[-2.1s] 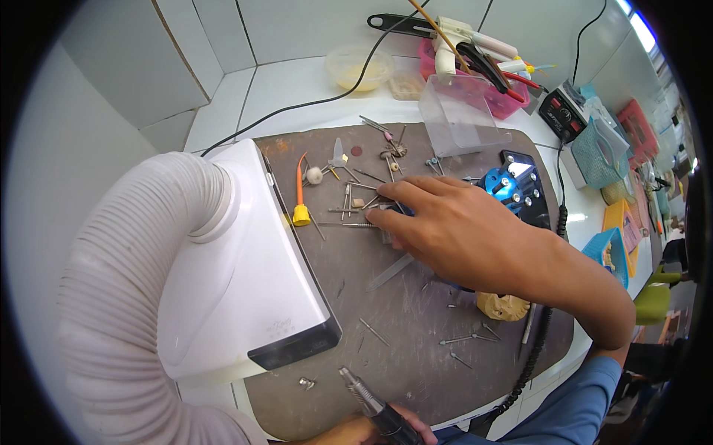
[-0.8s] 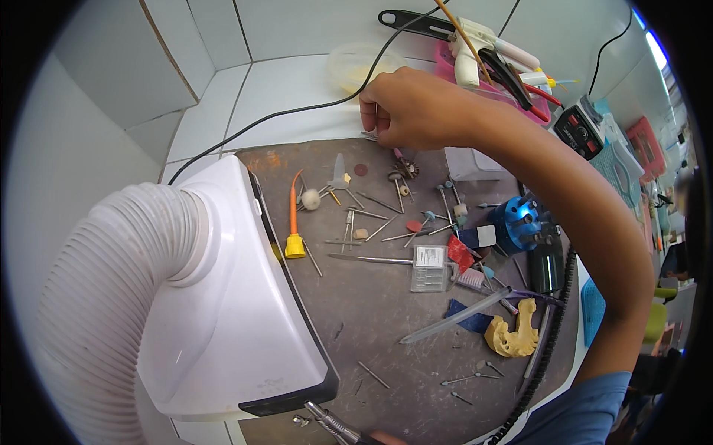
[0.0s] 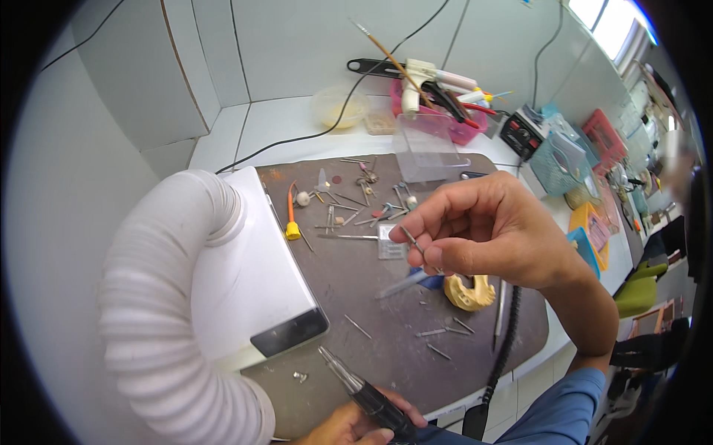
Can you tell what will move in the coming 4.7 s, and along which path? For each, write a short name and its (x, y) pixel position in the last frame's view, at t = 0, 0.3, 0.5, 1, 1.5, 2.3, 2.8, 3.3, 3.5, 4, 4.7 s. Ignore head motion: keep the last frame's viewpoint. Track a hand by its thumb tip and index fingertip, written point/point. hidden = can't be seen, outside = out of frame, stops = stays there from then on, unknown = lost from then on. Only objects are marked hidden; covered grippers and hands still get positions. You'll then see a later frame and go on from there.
black and silver rotary handpiece: (374, 403) (378, 401) (408, 419) (382, 427) (407, 366) (420, 355) stops
thin metal bur: (418, 248) (464, 367) (459, 395) (444, 404) (473, 377) (397, 416) (357, 407) (356, 409) stops
silver craft knife: (500, 311) (500, 311) (500, 311) (500, 311) (500, 311) (500, 311) (519, 301) (414, 433) (407, 436) (394, 437) (399, 431)
left hand: (391, 433)/(406, 403) (405, 440)/(417, 407) outside/(433, 424) outside/(413, 428) (423, 393)/(425, 367) (394, 418)/(392, 419) (346, 420)/(353, 416) stops
right hand: (426, 255)/(403, 236) (473, 376)/(441, 336) (466, 401)/(443, 358) (451, 410)/(443, 381) (480, 380)/(486, 371) (475, 348)/(484, 333) (525, 281)/(534, 257) (404, 434)/(416, 427) (392, 431)/(400, 427) (390, 435)/(393, 433) (394, 435)/(394, 429)

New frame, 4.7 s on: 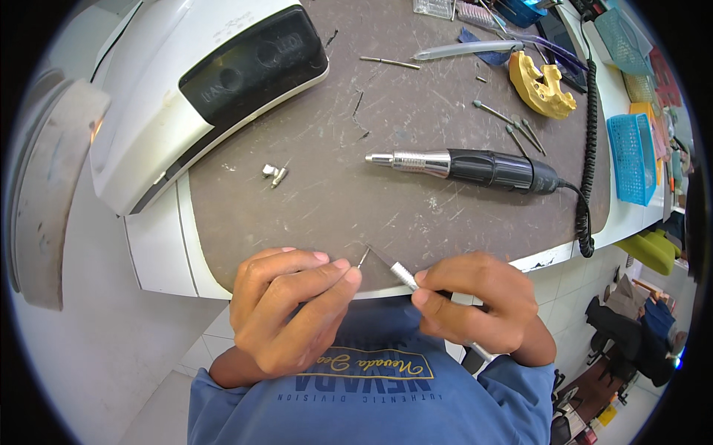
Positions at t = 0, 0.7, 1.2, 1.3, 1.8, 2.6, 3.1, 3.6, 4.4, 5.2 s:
silver craft knife: (430, 299) (445, 305) (442, 312) (447, 301) (448, 307) (461, 305) (442, 307) (456, 306) (461, 303) (454, 307)
left hand: (348, 282)/(352, 271) (343, 280)/(354, 274) (345, 281)/(352, 273) (345, 282)/(351, 274) (344, 280)/(354, 272) (346, 288)/(356, 275) (341, 284)/(355, 272) (346, 292)/(355, 274) (342, 296)/(356, 280) (346, 300)/(355, 276)
right hand: (419, 307)/(422, 294) (425, 307)/(427, 291) (424, 298)/(432, 292) (425, 294)/(434, 290) (426, 295)/(435, 290) (435, 294)/(443, 287) (424, 296)/(434, 294) (429, 294)/(441, 292) (432, 295)/(438, 288) (429, 297)/(438, 297)

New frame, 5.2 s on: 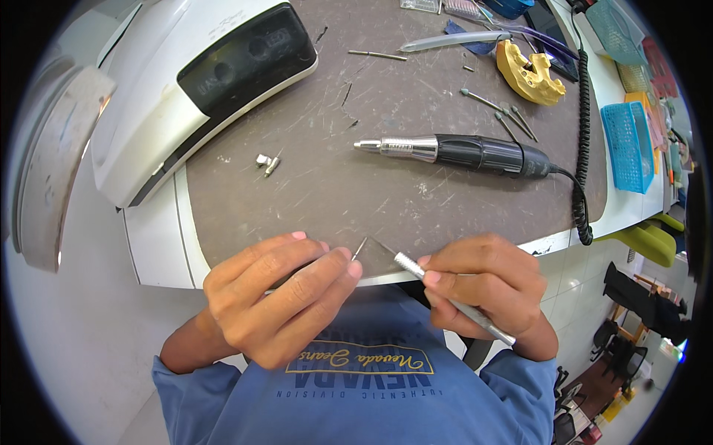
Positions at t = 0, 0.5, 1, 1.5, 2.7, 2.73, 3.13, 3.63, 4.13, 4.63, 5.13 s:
black and silver rotary handpiece: (460, 151) (460, 151) (460, 151) (460, 151) (460, 151) (460, 151) (460, 151) (460, 151) (477, 182) (453, 210) (437, 227)
thin metal bur: (358, 250) (362, 251) (366, 250) (365, 251) hidden hidden hidden hidden (321, 214) (327, 218) (310, 232)
silver craft knife: (448, 293) (456, 293) (462, 287) (465, 286) (533, 225) (602, 199) (568, 105) (576, 117) stops
left hand: (341, 289)/(349, 264) (339, 287)/(356, 269) (332, 281)/(350, 272) (331, 280)/(346, 274) (334, 275)/(345, 276) (336, 276)/(347, 275) (337, 264)/(371, 280) (327, 209)/(323, 208) (296, 221)/(296, 213) (301, 221)/(300, 218) (309, 238)/(287, 181)
right hand: (424, 286)/(432, 285) (435, 283)/(436, 273) (439, 283)/(442, 270) (438, 286)/(440, 276) (553, 245)/(560, 219) (594, 226)/(596, 201) (563, 110)/(581, 76) (468, 194)/(486, 146) (471, 201)/(459, 162) (459, 222)/(433, 191) (441, 233)/(415, 204)

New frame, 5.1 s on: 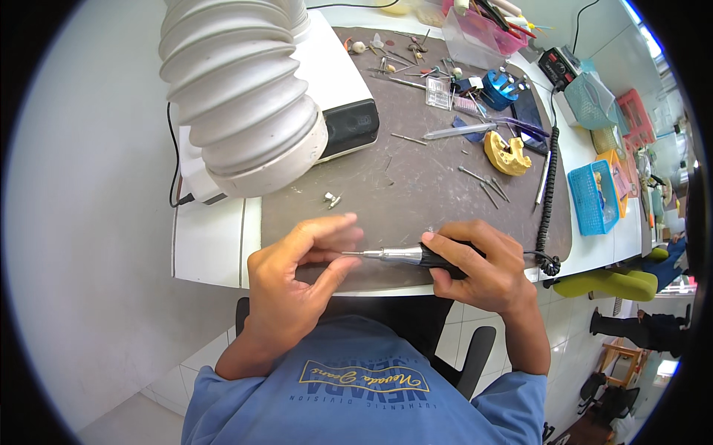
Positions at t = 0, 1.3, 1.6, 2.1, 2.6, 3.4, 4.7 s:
black and silver rotary handpiece: (439, 257) (453, 240) (456, 248) (459, 263) (459, 280) (458, 250) (488, 279)
thin metal bur: (352, 254) (355, 199) (358, 206) (364, 231) (366, 253) hidden (396, 229)
black smartphone: (527, 116) (527, 116) (519, 96) (553, 58) outside (490, 4) (490, 4)
left hand: (350, 258)/(345, 213) (500, 277)/(505, 246) (501, 283)/(508, 252) (497, 294)/(507, 260) (494, 306)/(511, 278) (500, 280)/(511, 245) (324, 211)/(337, 199)
right hand: (440, 265)/(428, 237) (508, 97)/(534, 93) (504, 104)/(530, 94) (536, 52)/(570, 48) (494, 17)/outside (585, 37)/(581, 44) (448, 279)/(429, 230)

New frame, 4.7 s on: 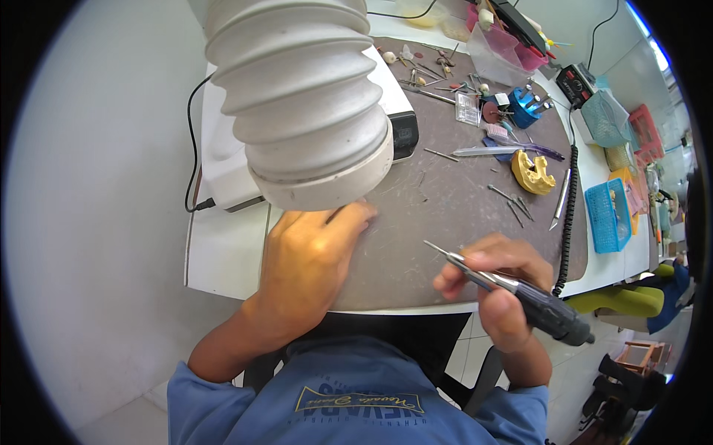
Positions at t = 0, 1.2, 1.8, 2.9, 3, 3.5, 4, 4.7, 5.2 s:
black and silver rotary handpiece: (524, 298) (472, 267) (473, 274) (459, 293) (455, 295) (470, 279) (465, 285) stops
left hand: (351, 224)/(366, 212) (314, 231)/(332, 223) (342, 227)/(352, 214) (344, 233)/(337, 204) (346, 234)/(340, 208) (355, 232)/(350, 203) (350, 244)/(350, 217) (349, 247)/(339, 218) (345, 248)/(339, 221)
right hand: (486, 299)/(467, 248) (393, 241)/(418, 210) (394, 251)/(417, 221) (387, 272)/(406, 247) (386, 272)/(402, 248) (393, 258)/(411, 225) (388, 266)/(401, 233) (388, 267)/(399, 240) (387, 270)/(398, 238)

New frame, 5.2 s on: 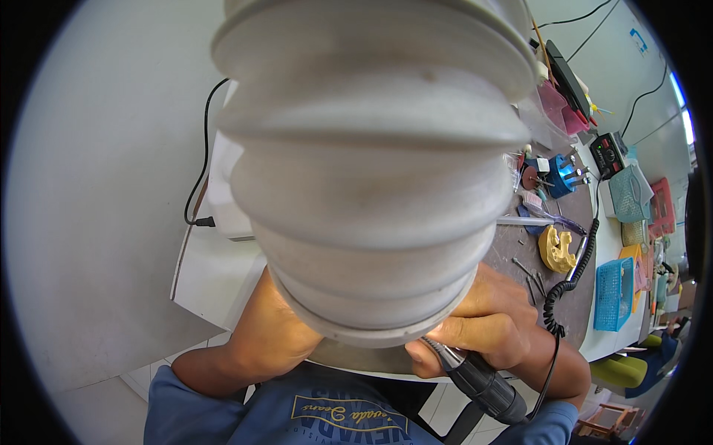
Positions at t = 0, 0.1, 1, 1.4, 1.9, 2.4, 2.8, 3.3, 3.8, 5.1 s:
black and silver rotary handpiece: (474, 376) (475, 377) (475, 382) (475, 384) (493, 421) (435, 432) (433, 431) stops
thin metal bur: hidden hidden hidden hidden (440, 324) (399, 339) hidden hidden hidden hidden
left hand: (354, 303)/(352, 269) (354, 303)/(352, 268) (357, 303)/(354, 266) (359, 300)/(355, 268) (348, 283)/(355, 262) (362, 329)/(363, 312) (344, 332)/(346, 316) (343, 327)/(346, 313) (344, 327)/(341, 314) (344, 328)/(341, 317)

